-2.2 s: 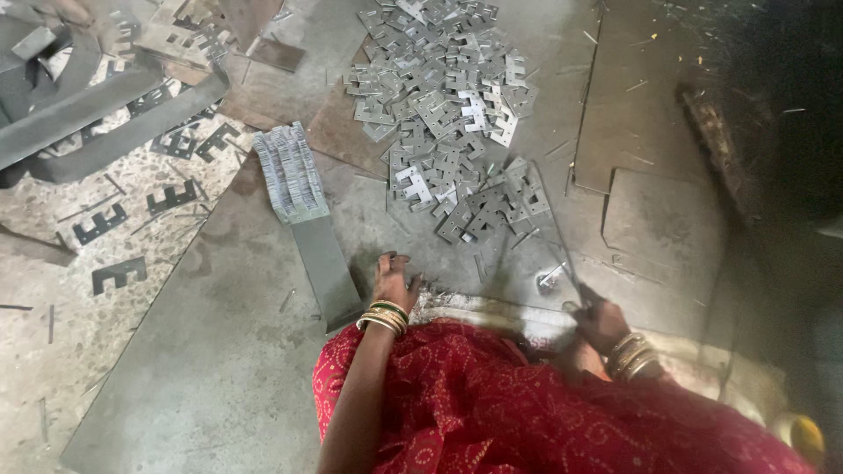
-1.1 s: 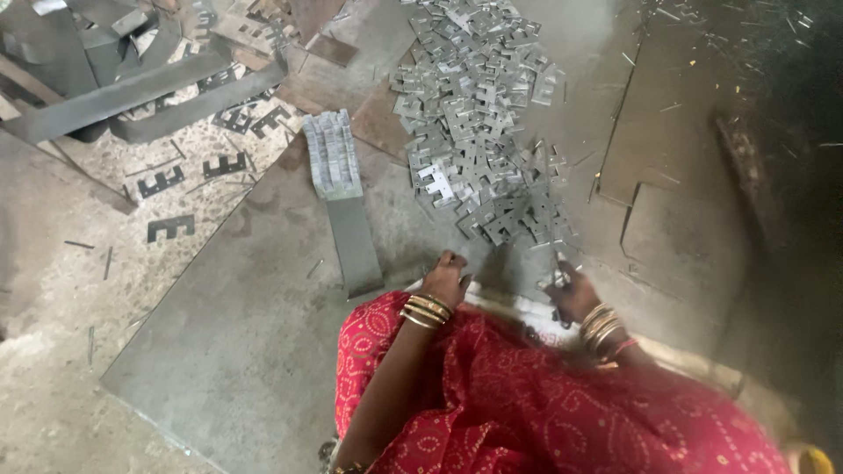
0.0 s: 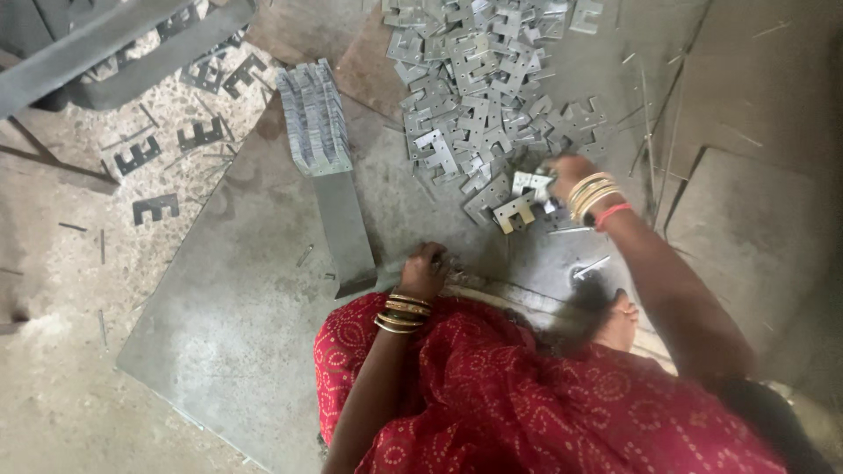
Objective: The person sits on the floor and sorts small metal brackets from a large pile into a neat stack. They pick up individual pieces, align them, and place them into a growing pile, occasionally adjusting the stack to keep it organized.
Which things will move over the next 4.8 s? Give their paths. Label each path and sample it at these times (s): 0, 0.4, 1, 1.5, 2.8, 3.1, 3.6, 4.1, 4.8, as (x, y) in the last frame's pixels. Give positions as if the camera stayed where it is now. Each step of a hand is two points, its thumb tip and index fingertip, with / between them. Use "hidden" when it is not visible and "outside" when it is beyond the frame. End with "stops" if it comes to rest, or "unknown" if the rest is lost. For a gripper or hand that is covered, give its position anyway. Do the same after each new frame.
left hand: (449, 260)/(443, 249) (457, 254)/(453, 244) (470, 213)/(477, 206) (476, 234)/(493, 221) (451, 232)/(451, 226) (415, 213)/(446, 221) (442, 227)/(443, 219) (423, 216)/(452, 220) (418, 220)/(442, 230)
right hand: (543, 190)/(540, 164) (530, 212)/(510, 205) (621, 160)/(622, 166) (599, 132)/(608, 133) (511, 177)/(534, 154) (506, 204)/(507, 178) (546, 220)/(536, 189) (514, 216)/(508, 199) (553, 227)/(524, 216)

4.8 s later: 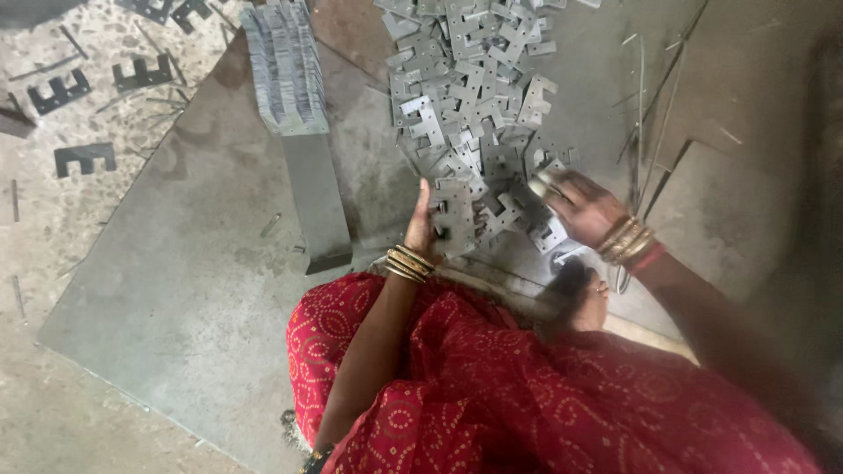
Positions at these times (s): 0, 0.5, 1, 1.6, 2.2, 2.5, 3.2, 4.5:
left hand: (423, 188)/(445, 199) (460, 199)/(458, 195) (410, 190)/(445, 186) (424, 188)/(459, 190) (430, 190)/(452, 197) (441, 191)/(466, 200) (428, 192)/(465, 197) (441, 197)/(464, 208)
right hand: (566, 203)/(539, 191) (570, 215)/(557, 200) (500, 224)/(482, 217) (562, 220)/(543, 194) (535, 223)/(545, 187) (536, 220)/(533, 199) (572, 187)/(545, 162) (548, 200)/(529, 184)

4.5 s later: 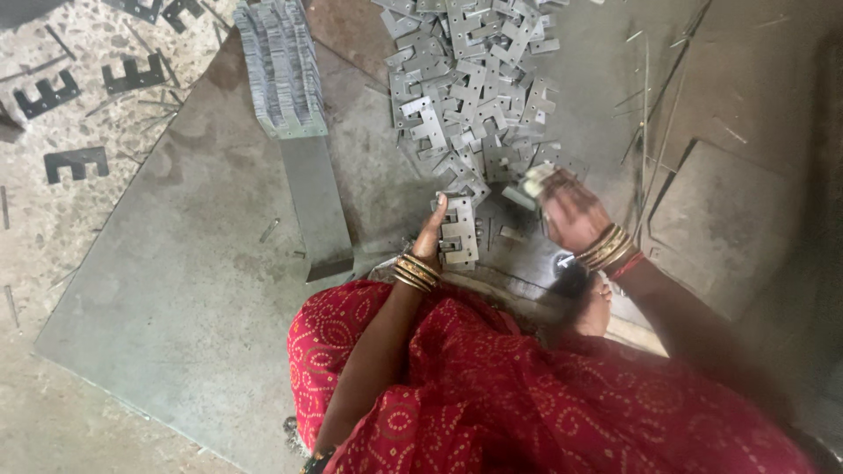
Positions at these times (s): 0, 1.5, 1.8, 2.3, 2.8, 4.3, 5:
left hand: (442, 195)/(465, 206) (405, 199)/(459, 206) (424, 195)/(452, 200) (416, 197)/(460, 209) (424, 200)/(450, 199) (423, 199)/(455, 203) (417, 202)/(448, 202)
right hand: (550, 197)/(531, 182) (535, 219)/(513, 209) (520, 223)/(478, 212) (515, 177)/(512, 157) (519, 203)/(521, 183) (550, 208)/(546, 176) (508, 206)/(504, 184)

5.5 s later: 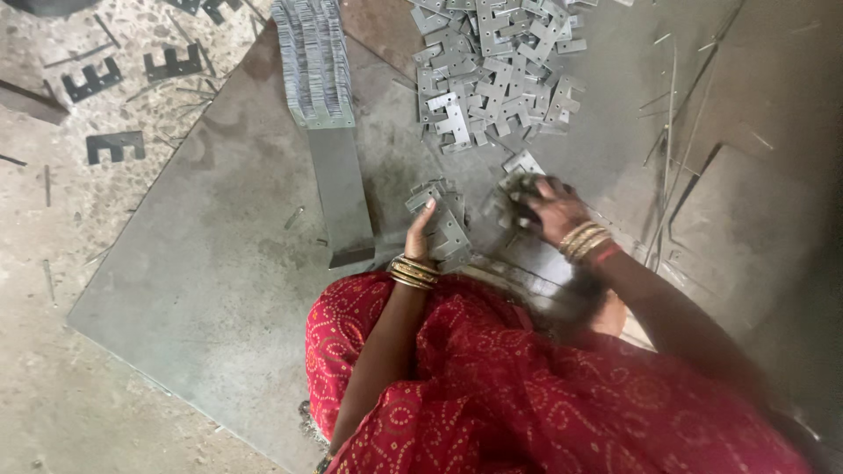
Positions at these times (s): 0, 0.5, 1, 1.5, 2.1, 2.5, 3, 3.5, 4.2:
bunch of E-shaped metal brackets: (440, 220) (453, 221) (451, 226) (458, 223) (460, 223) (507, 216) (481, 216) (489, 211) (509, 211)
left hand: (430, 202)/(449, 200) (442, 202)/(463, 200) (441, 203)/(466, 210) (437, 203)/(458, 205) (433, 204)/(460, 206) (485, 233)/(494, 217) (430, 177)/(467, 181) (453, 177)/(478, 169) (489, 231)/(484, 194)
right hand: (520, 224)/(517, 191) (532, 223)/(534, 193) (538, 196)/(553, 160) (528, 208)/(536, 189) (518, 208)/(507, 200) (513, 239)/(525, 189) (496, 234)/(507, 189) (499, 239)/(518, 183) (508, 235)/(531, 189)

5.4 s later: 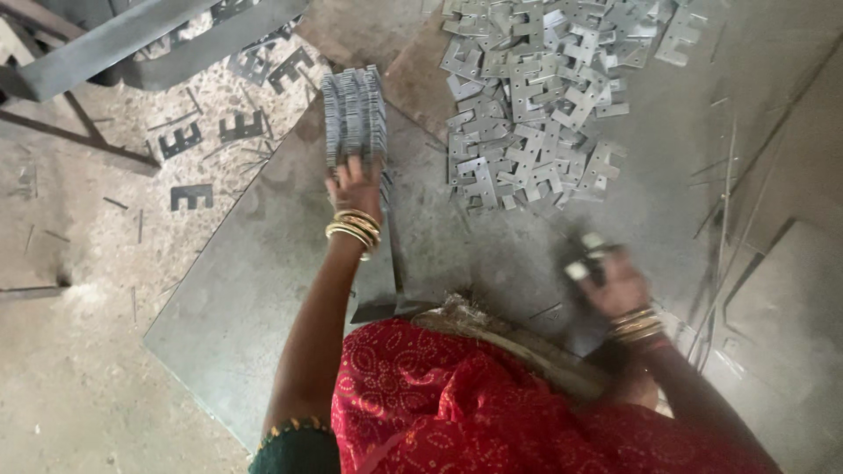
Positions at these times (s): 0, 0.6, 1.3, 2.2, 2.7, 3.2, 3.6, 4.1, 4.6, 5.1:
long metal tongs: (724, 250) (751, 224) (565, 156) (655, 139) (677, 225) (699, 201) stops
bunch of E-shaped metal brackets: (354, 165) (370, 186) stops
bunch of E-shaped metal brackets: hidden hidden hidden hidden hidden hidden hidden (489, 248) (495, 270) (492, 271)
left hand: (379, 206)/(378, 152) (505, 198)/(481, 177) (515, 203)/(483, 181) (518, 279)/(505, 252) (520, 282)/(511, 264) (494, 175)/(499, 152) (507, 199)/(513, 156) (491, 249)/(490, 250) (496, 265)/(495, 262) (499, 268)/(491, 242)
right hand: (577, 269)/(596, 248) (731, 269)/(743, 272) (588, 233)/(592, 200) (623, 204)/(636, 185) (653, 274)/(676, 248) (584, 206)/(591, 197) (555, 234)/(560, 203) (562, 244)/(564, 221) (552, 222)/(574, 184) (563, 261)/(573, 216)

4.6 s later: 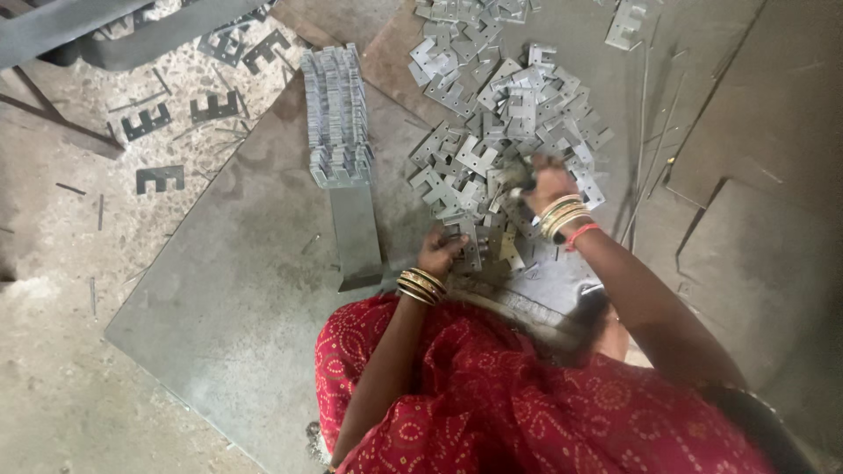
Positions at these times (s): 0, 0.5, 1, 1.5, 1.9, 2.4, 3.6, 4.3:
left hand: (466, 239)/(464, 237) (468, 242)/(461, 218) (462, 230)/(450, 227) (460, 228)/(447, 222) (450, 219)/(469, 226) (449, 219)/(458, 223) (428, 216)/(452, 221) (426, 215)/(459, 226)
right hand: (517, 195)/(535, 158) (527, 231)/(535, 188) (535, 219)/(537, 181) (544, 217)/(537, 202) (530, 194)/(511, 163) (524, 200)/(521, 170) (534, 223)/(529, 188) (501, 237)/(514, 211)

